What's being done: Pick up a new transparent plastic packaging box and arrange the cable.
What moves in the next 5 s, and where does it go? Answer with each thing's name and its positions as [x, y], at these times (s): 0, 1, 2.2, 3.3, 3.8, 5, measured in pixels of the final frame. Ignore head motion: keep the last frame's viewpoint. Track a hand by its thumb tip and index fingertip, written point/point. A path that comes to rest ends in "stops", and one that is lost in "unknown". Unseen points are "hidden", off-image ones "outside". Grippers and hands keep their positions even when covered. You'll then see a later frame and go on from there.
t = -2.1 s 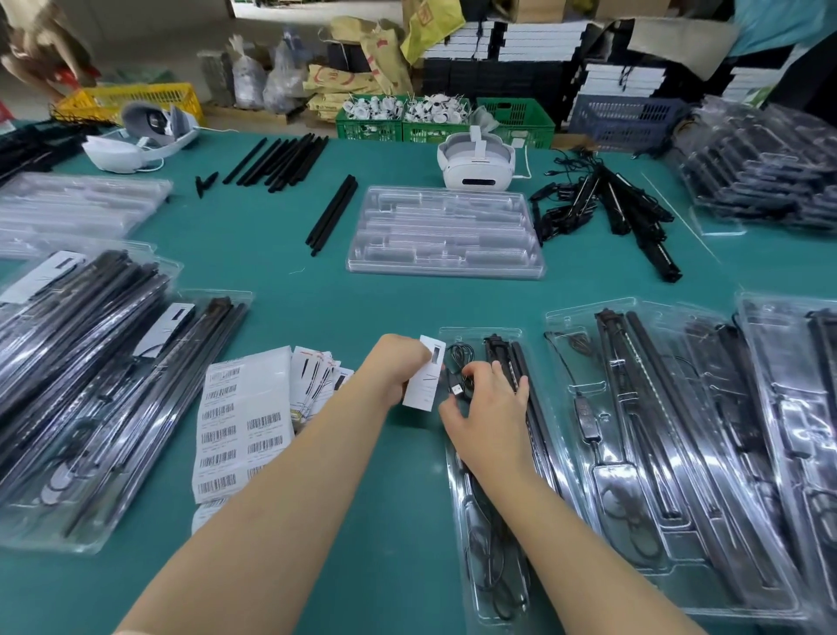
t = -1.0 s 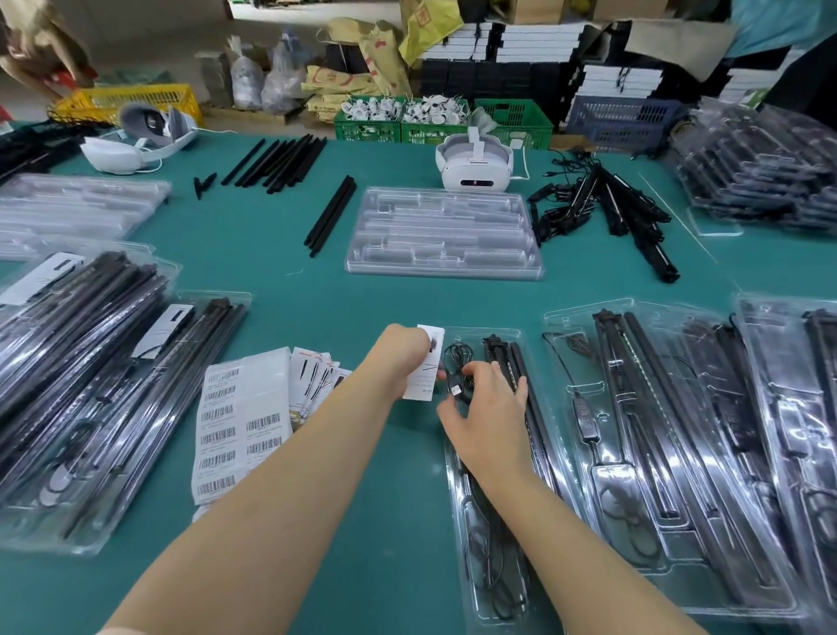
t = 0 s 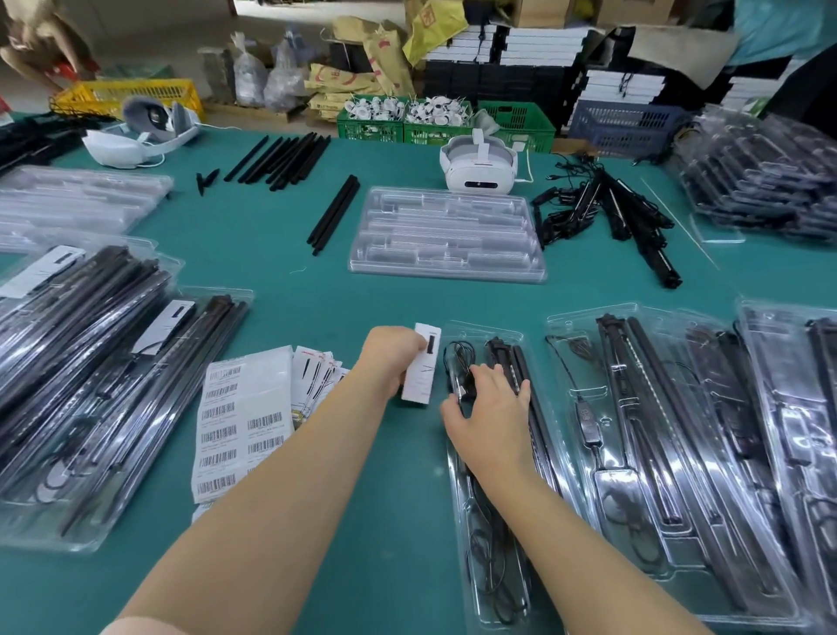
white hang-tag card: [421, 365] [464, 376] [452, 370] [429, 379] stops
clear blister pack with black rods: [513, 481] [513, 480] [504, 474] [493, 478] stops
left hand: [418, 348]/[419, 347] [457, 344]/[456, 355] [457, 334]/[434, 336] [431, 342]/[426, 350] [426, 349]/[423, 351] [413, 323]/[405, 326]
right hand: [455, 396]/[472, 369] [449, 395]/[464, 374] [445, 392]/[462, 377] [426, 411]/[441, 391] [418, 408]/[435, 391] [416, 404]/[432, 380]

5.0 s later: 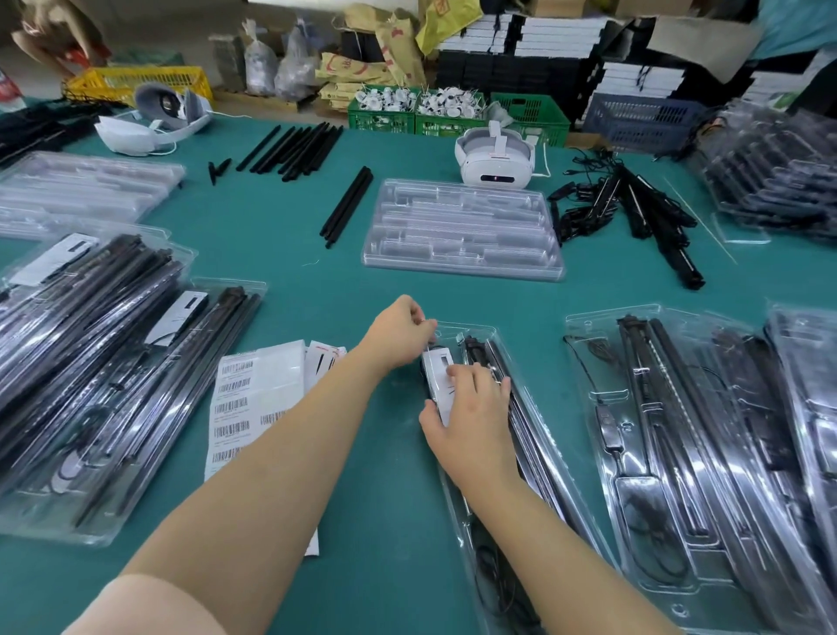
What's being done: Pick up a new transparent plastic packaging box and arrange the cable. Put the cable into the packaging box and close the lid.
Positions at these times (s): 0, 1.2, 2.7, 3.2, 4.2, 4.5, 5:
white hang-tag card: [439, 381] [439, 383] [434, 371] [432, 361] [425, 341] [436, 341] [455, 341]
clear blister pack with black rods: [510, 474] [509, 475] [505, 464] [506, 457] [505, 422] [483, 370] [457, 415]
left hand: [429, 320]/[421, 323] [412, 340]/[407, 340] [429, 343]/[436, 340] [427, 336]/[434, 334] [409, 302]/[402, 296] [416, 223]/[406, 241] [438, 346]/[397, 325]
right hand: [432, 403]/[448, 379] [428, 397]/[442, 392] [419, 395]/[442, 379] [406, 412]/[440, 361] [442, 426]/[457, 350] [487, 302]/[474, 287] [481, 410]/[485, 404]

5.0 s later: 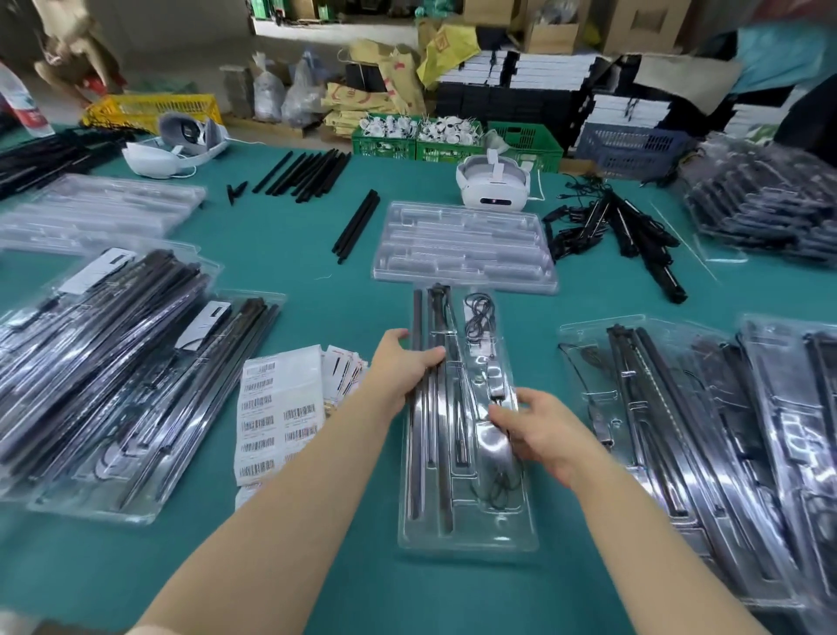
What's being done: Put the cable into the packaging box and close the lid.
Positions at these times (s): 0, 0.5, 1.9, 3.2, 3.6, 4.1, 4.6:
white hang-tag card: [461, 346] [480, 346] stops
sheet of barcode labels: [279, 422] [283, 443] [322, 430] [335, 438] [333, 438] [328, 441] [325, 442]
left hand: [444, 350]/[406, 333] [354, 355]/[347, 336] [312, 393]/[330, 400] [327, 394]/[346, 393] stops
right hand: [484, 407]/[487, 403] [488, 412]/[513, 397] [338, 401]/[339, 374] [360, 400]/[368, 356] [359, 398]/[366, 366] [363, 394]/[362, 375] [358, 399]/[367, 384]

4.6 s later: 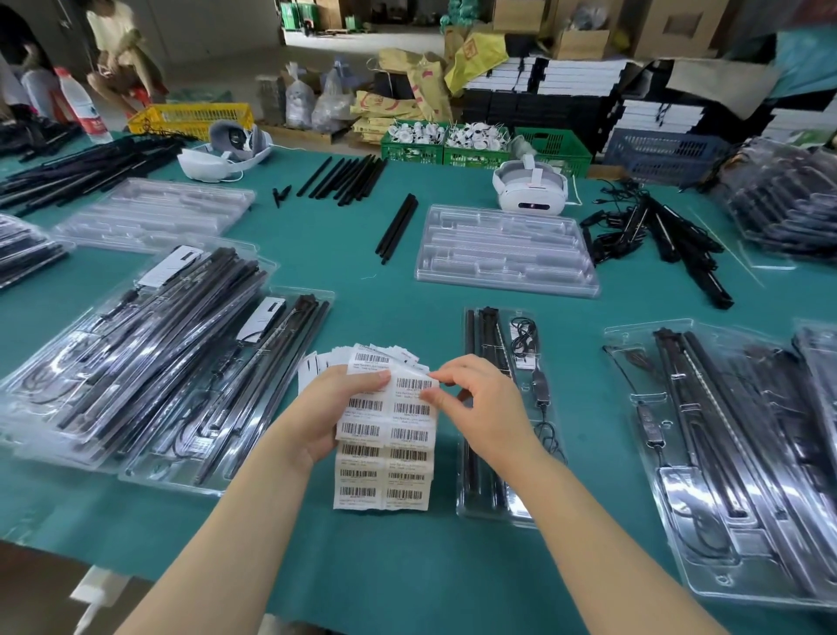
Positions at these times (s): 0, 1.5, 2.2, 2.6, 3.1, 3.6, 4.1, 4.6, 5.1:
sheet of barcode labels: [387, 429] [364, 419] [373, 417] stops
barcode sticker: [413, 385] [419, 402] [514, 444] [539, 433] [552, 447] [551, 455] stops
left hand: [394, 385]/[405, 383] [363, 377]/[323, 349] [510, 420]/[513, 420] [539, 415]/[532, 423] [551, 442]/[536, 434] [552, 451]/[535, 441] [545, 455]/[542, 443] [566, 486]/[535, 413] [557, 428]/[535, 414]
right hand: [420, 389]/[426, 377] [435, 395]/[434, 397] [517, 414]/[509, 371] [557, 403]/[541, 373] [581, 436]/[568, 420] [577, 441]/[565, 423] [576, 445]/[564, 426] stops

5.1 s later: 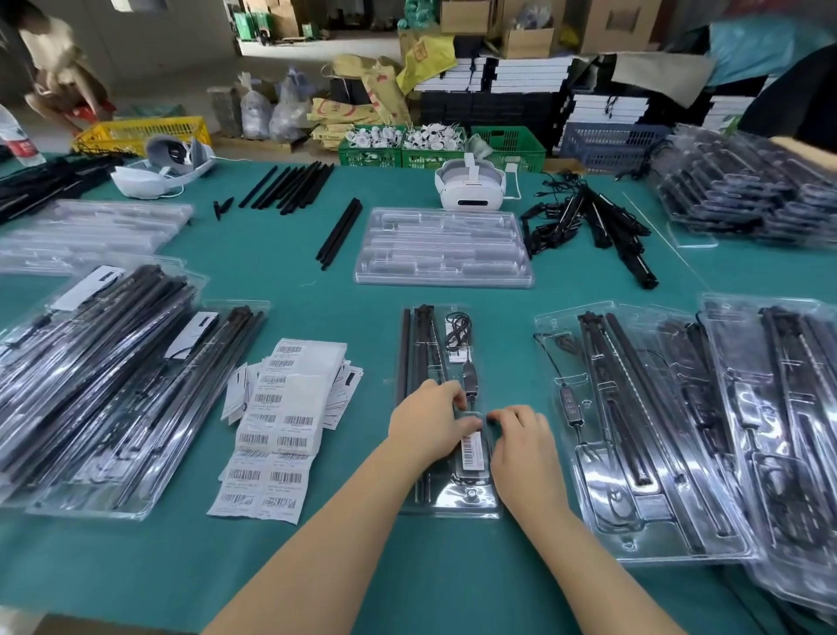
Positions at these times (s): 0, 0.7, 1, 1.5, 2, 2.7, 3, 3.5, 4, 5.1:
white hang-tag card: [458, 339] [458, 339] [458, 339] [440, 320] [420, 298] [297, 282] [231, 303] [186, 328] stops
clear blister pack with black rods: [442, 403] [442, 403] [441, 404] [419, 396] [406, 401] [273, 366] [192, 386] [132, 409] [169, 405] [169, 405]
clear blister pack with black rods: [634, 423] [634, 423] [634, 423] [634, 423] [634, 423] [634, 423] [634, 423] [634, 423] [634, 423] [587, 427]
bundled black cable: [561, 344] [561, 344] [561, 344] [561, 344] [561, 344] [561, 344] [561, 344] [561, 344] [561, 344] [528, 351]
left hand: [482, 417]/[462, 405] [487, 454]/[468, 408] [472, 426]/[460, 396] [452, 348]/[422, 352] [361, 384]/[379, 372] [312, 389]/[287, 312] [234, 399]/[216, 331] [214, 396]/[187, 351] [211, 386]/[195, 349] [562, 392]/[556, 401]
right hand: [505, 437]/[492, 418] [505, 417]/[496, 406] [491, 388]/[487, 406] [472, 362]/[434, 375] [455, 375]/[447, 390] [298, 361]/[285, 360] [219, 369]/[237, 373] [364, 373]/[368, 358] [431, 403]/[443, 388] [592, 357]/[607, 349]

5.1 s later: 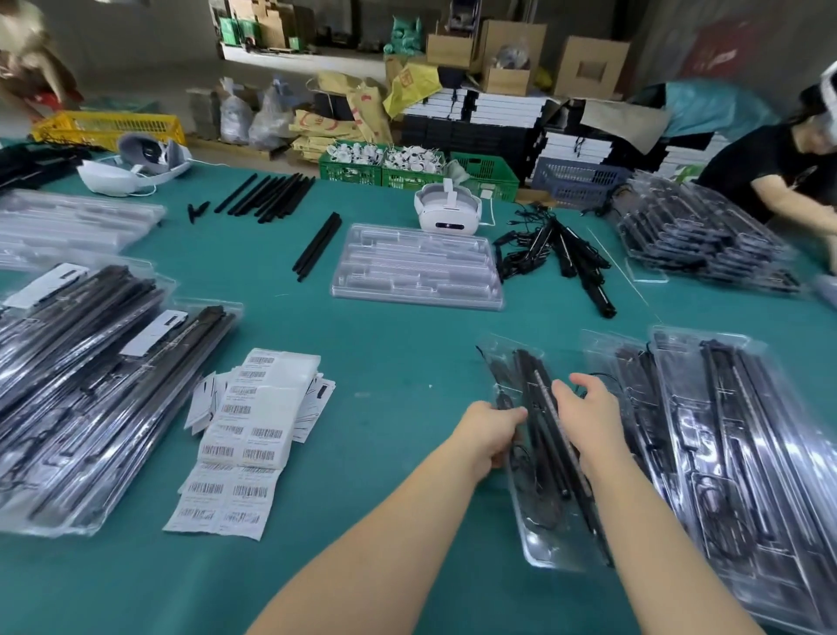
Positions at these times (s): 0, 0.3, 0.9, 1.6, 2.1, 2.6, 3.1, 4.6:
clear blister pack with black rods: [549, 445] [472, 447] [440, 448] [466, 436] [489, 448] [492, 491] [480, 496] [480, 496]
bundled black cable: [497, 371] [461, 341] [400, 305] [389, 329] [389, 294] [401, 354] [410, 355] [426, 370]
left hand: [527, 411]/[522, 420] [469, 402]/[468, 406] [395, 383]/[365, 371] [418, 373]/[438, 373] [353, 315]/[371, 320] [364, 343]/[374, 356] [385, 334]/[384, 339] [392, 381]/[392, 388]
right hand: [556, 379]/[569, 372] [511, 375]/[536, 390] [456, 368]/[443, 375] [465, 370]/[444, 369] [497, 379]/[522, 372] [478, 408]/[496, 372] [406, 349]/[399, 357] [420, 362]/[418, 359]

